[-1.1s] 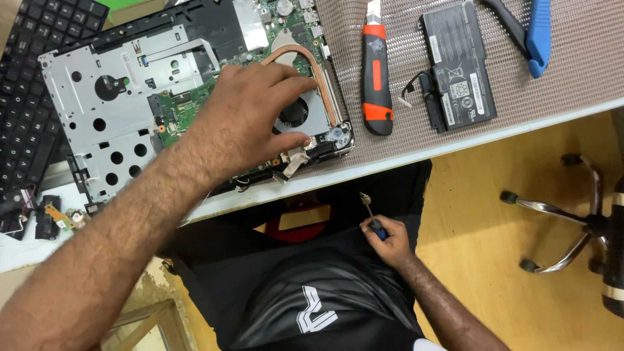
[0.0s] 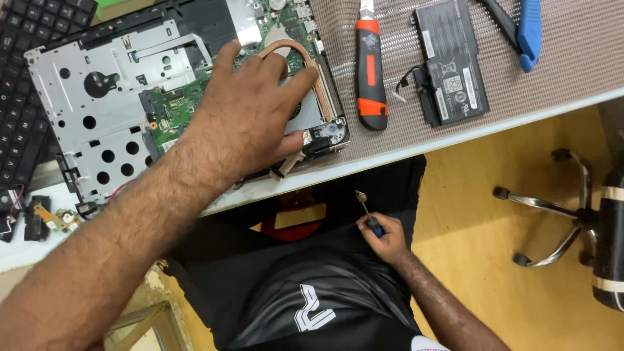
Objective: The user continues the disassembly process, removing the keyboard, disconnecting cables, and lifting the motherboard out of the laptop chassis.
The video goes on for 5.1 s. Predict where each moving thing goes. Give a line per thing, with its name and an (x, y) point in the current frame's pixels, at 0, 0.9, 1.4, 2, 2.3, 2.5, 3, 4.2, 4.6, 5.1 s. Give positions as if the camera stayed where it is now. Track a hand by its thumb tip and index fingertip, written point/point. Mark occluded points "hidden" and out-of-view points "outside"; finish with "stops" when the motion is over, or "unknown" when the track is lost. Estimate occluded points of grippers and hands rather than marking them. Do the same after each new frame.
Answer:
blue-handled screwdriver: (370, 215) (368, 214) (366, 215) (379, 231) (360, 206) (348, 204) (327, 193) (324, 200) (232, 262) (228, 290)
left hand: (306, 146)/(307, 82) (303, 144)/(310, 82) (273, 162)/(284, 149) (260, 219)/(220, 171) (255, 221)/(225, 172) (255, 222)/(222, 172) (256, 243)/(229, 199) (232, 268)/(207, 215) (149, 281)/(159, 245) (134, 314)/(138, 298)
right hand: (362, 230)/(361, 231) (361, 229)/(360, 231) (361, 229)/(360, 231) (345, 235)/(346, 235) (322, 223)/(322, 221) (309, 224)/(311, 222) (296, 220)/(297, 216) (297, 229)/(295, 224) (258, 278)/(257, 272) (269, 289)/(268, 274)

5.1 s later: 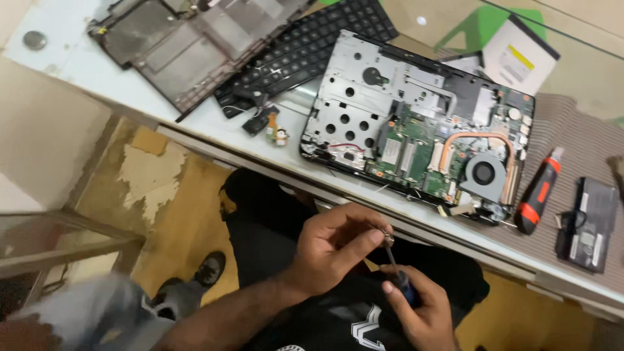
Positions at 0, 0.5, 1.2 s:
blue-handled screwdriver: (396, 270) (387, 272) (434, 240)
left hand: (381, 241)/(386, 232) (353, 238)/(357, 234) (358, 199)/(361, 186)
right hand: (387, 291)/(384, 280) (394, 299)/(394, 277) (476, 285)/(449, 251)

